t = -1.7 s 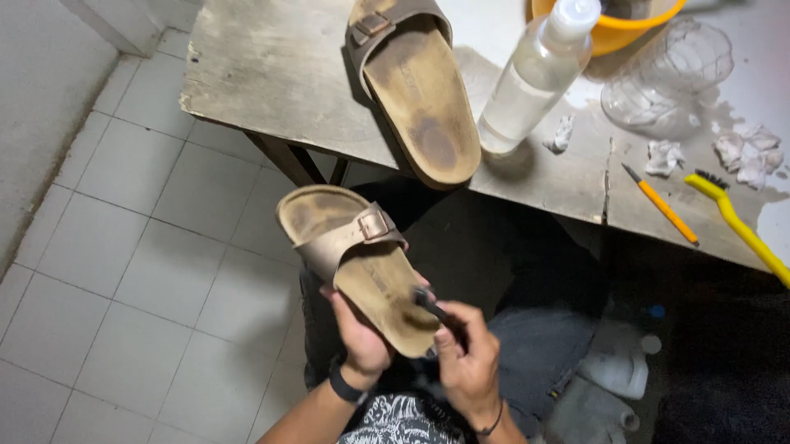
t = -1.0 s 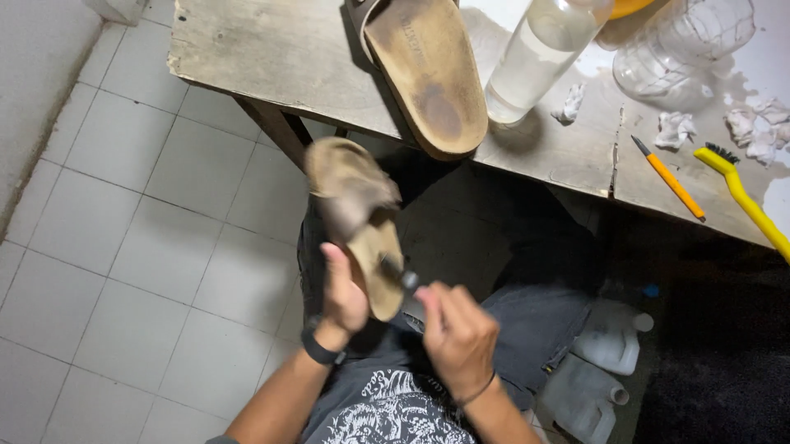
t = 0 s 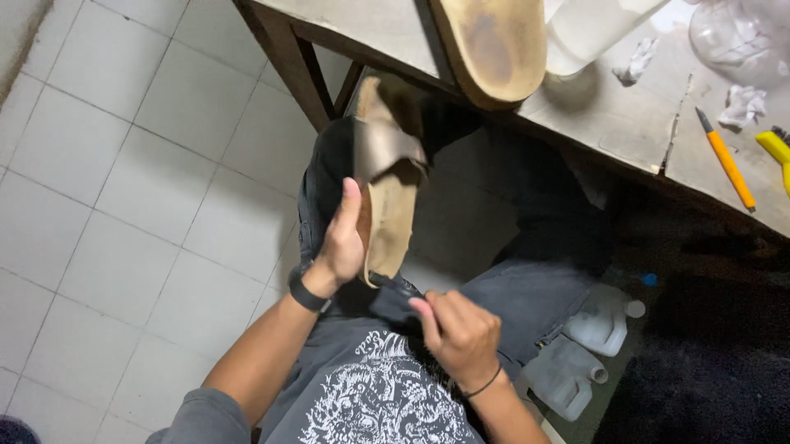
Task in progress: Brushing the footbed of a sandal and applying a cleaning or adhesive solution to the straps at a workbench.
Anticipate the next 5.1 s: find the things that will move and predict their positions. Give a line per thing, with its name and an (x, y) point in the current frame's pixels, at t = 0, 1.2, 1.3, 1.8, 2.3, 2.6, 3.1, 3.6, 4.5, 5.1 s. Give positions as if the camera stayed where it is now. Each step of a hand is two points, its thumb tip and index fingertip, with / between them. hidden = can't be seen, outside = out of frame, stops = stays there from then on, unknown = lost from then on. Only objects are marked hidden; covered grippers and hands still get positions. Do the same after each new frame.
tan buckle sandal: (389, 179) (377, 199) (380, 196) (324, 176) (312, 178) (323, 187) (321, 189) (322, 183) (380, 203) (410, 213)
black brush: (411, 294) (515, 262) (510, 271) (420, 266) (404, 274) (400, 272) (405, 271) (407, 275) (411, 260) (433, 255)
left hand: (347, 182)/(411, 184) (317, 195)/(437, 215) (320, 197)/(437, 218) (290, 208)/(383, 170) (290, 231)/(374, 170) (302, 237)/(383, 172) (299, 243)/(384, 178) (289, 230)/(386, 174) (342, 235)/(438, 230) (366, 226)/(426, 226)
right hand: (414, 304)/(424, 307) (530, 278)/(529, 260) (526, 282)/(522, 267) (431, 278)/(431, 284) (415, 287)/(421, 298) (409, 284)/(415, 297) (413, 282)/(417, 294) (415, 282)/(425, 298) (422, 273)/(431, 272) (448, 266)/(455, 268)

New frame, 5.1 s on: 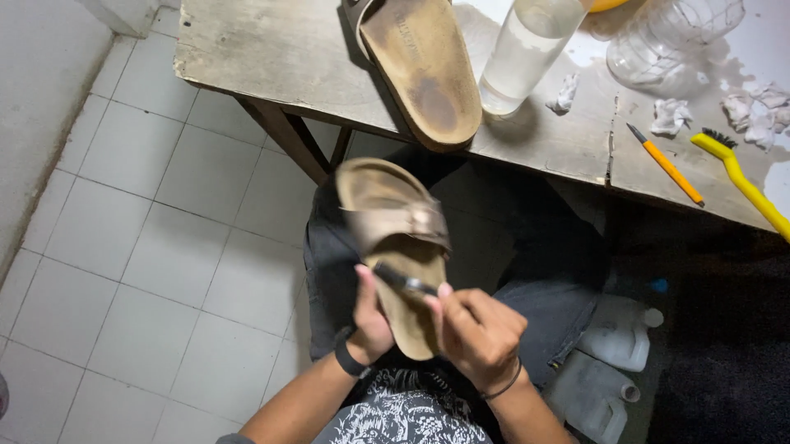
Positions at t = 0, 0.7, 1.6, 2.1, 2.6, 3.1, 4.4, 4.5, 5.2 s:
tan buckle sandal: (397, 253) (420, 275) (361, 237) (303, 226) (344, 229) (359, 233) (319, 72) (310, 73) (295, 143)
tan buckle sandal with dark heel stain: (417, 64) (417, 64) (417, 64) (417, 64) (417, 64) (417, 64) (417, 64) (417, 64) (421, 148)
black brush: (417, 287) (421, 320) (418, 319) (488, 273) (418, 312) (466, 268) (481, 281) (489, 247) (424, 304)
left hand: (359, 269)/(413, 262) (388, 252)/(453, 297) (330, 251)/(403, 256) (272, 257)/(356, 216) (322, 253)/(380, 234) (341, 245)/(394, 230) (285, 66)/(266, 77) (267, 61)/(222, 27) (221, 170)/(244, 128)
right hand: (431, 296)/(439, 297) (424, 335)/(454, 332) (423, 329)/(441, 336) (499, 281)/(508, 303) (423, 315)/(439, 320) (470, 270)/(480, 281) (474, 288)/(489, 278) (476, 251)/(503, 229) (463, 279)/(440, 256)

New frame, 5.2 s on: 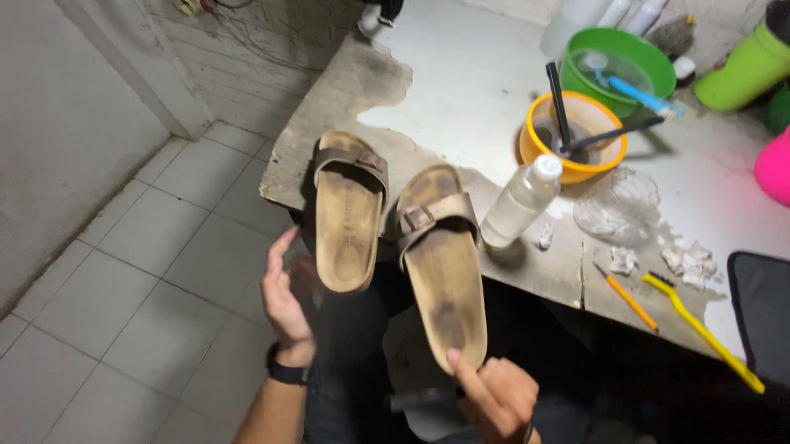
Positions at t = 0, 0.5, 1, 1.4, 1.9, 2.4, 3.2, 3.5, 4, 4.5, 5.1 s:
tan buckle sandal with dark heel stain: (442, 265) (414, 349) (437, 388) (442, 393) (442, 396) (443, 393) (443, 396) (448, 398) (453, 402) (449, 404) (450, 398)
black brush: (438, 396) outside (466, 412) (446, 406) (448, 411) (449, 405) (437, 422) (429, 427) (433, 429) (435, 430) (453, 400)
left hand: (279, 266)/(300, 234) (378, 358)/(444, 371) (402, 375)/(429, 397) (429, 377)/(443, 401) (430, 377)/(441, 399) (433, 371)/(447, 397) (428, 370)/(444, 392) (436, 373)/(452, 396) (440, 373)/(458, 396) (433, 381)/(451, 402) (440, 375)/(461, 401)
right hand: (471, 376)/(453, 354) outside/(480, 443) (456, 422)/(481, 410) (440, 411)/(448, 405) (447, 408)/(456, 405) (451, 401)/(462, 402) (446, 405)/(456, 406) (434, 415)/(442, 412) (435, 419)/(449, 415) (438, 417)/(451, 415) (449, 403)/(460, 399)

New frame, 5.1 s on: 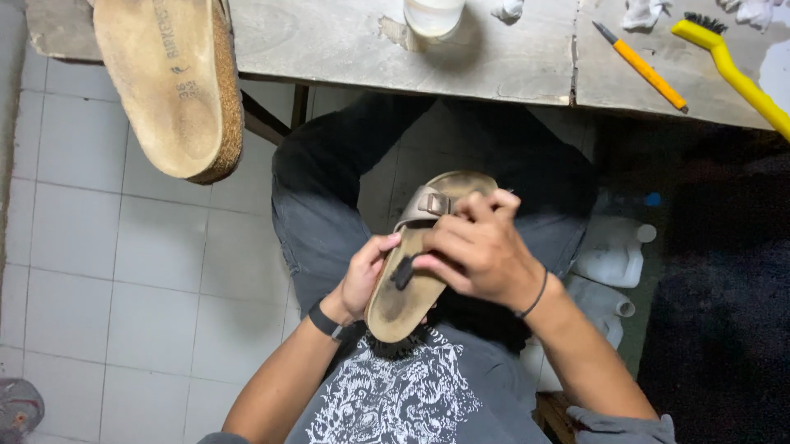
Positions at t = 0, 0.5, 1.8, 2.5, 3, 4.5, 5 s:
tan buckle sandal with dark heel stain: (426, 253) (415, 250) (390, 218) (365, 238) (417, 280) (503, 295) (489, 223)
black brush: (413, 265) (448, 230) (422, 416) (501, 68) (518, 70) stops
left hand: (404, 237)/(433, 256) (386, 238)/(424, 245) (345, 257)/(372, 277) (392, 306)/(323, 222) (417, 335)/(409, 268) (461, 260)/(474, 199) (471, 194)/(469, 162)
right hand: (408, 271)/(424, 261) (450, 235)/(465, 232) (388, 384)/(380, 318) (510, 133)/(496, 107) (433, 277)/(448, 218) (535, 272)/(542, 250) (687, 74)/(695, 48)

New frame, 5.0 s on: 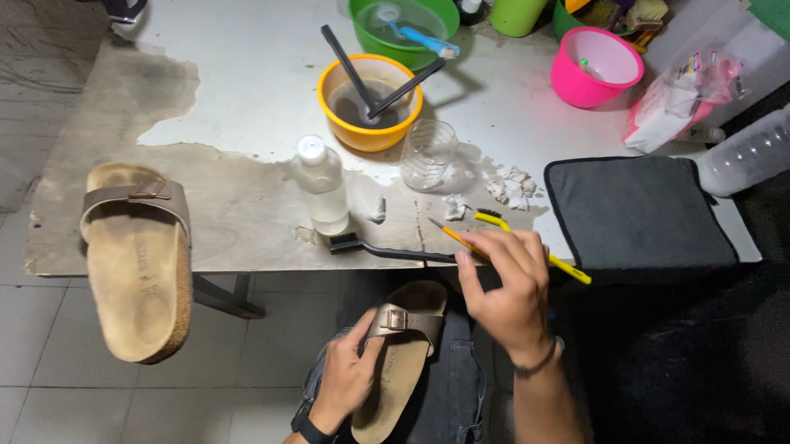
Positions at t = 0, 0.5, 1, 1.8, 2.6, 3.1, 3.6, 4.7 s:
tan buckle sandal with dark heel stain: (397, 358) (387, 351) (413, 304) (422, 265) (357, 383) (350, 383) stops
black brush: (393, 253) (393, 253) (393, 253) (393, 253) (393, 253) (393, 253) (395, 208) (385, 213)
small white cap: (470, 5) (470, 5) (470, 5) outside (411, 257) (385, 264) (406, 240) (403, 233)
crumpled white tissue wad: (454, 207) (454, 207) (454, 207) (454, 207) (454, 207) (454, 207) (454, 207) (385, 309)
orange pen-shaped tool: (454, 236) (454, 236) (454, 236) (454, 236) (454, 236) (454, 236) (454, 215) (437, 208)
left hand: (380, 336)/(378, 309) (364, 336)/(372, 300) (379, 313)/(386, 277) (374, 275)/(381, 269) (332, 359)/(347, 326) (330, 348)/(344, 311) (397, 274)/(394, 232) (376, 339)/(370, 321)
right hand: (462, 253)/(460, 241) (462, 201)/(461, 193) (475, 90)/(478, 83) outside (398, 265)/(421, 240) (379, 273)/(393, 249) (404, 249)/(420, 224) (381, 333)/(386, 328)

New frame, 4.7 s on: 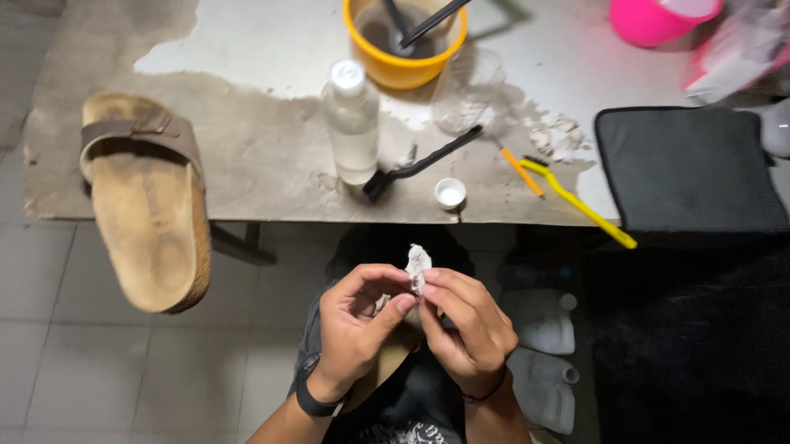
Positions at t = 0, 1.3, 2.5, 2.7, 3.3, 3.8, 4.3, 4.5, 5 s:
tan buckle sandal with dark heel stain: (385, 352) (385, 352) (360, 315) (361, 315) (351, 297) (332, 285) (328, 285) (330, 289) (332, 291)
crumpled white tissue wad: (418, 266) (478, 250) (454, 181) (462, 180) (427, 285) (384, 312) (370, 301) (366, 296) (361, 296)
left hand: (413, 298)/(406, 279) (398, 347)/(399, 342) (371, 324)/(409, 317) (374, 323)/(411, 322) (324, 310)/(372, 352) (323, 328)/(366, 357) (326, 330)/(350, 363) (323, 336)/(347, 367) (320, 339)/(344, 367)
right hand: (422, 293)/(429, 289) (473, 255)/(479, 246) (458, 177)/(459, 178) (471, 167)/(468, 167) (435, 290)/(435, 283) (379, 317)/(381, 320) (369, 311)/(368, 311) (364, 312)/(365, 313) (360, 306)/(362, 310)

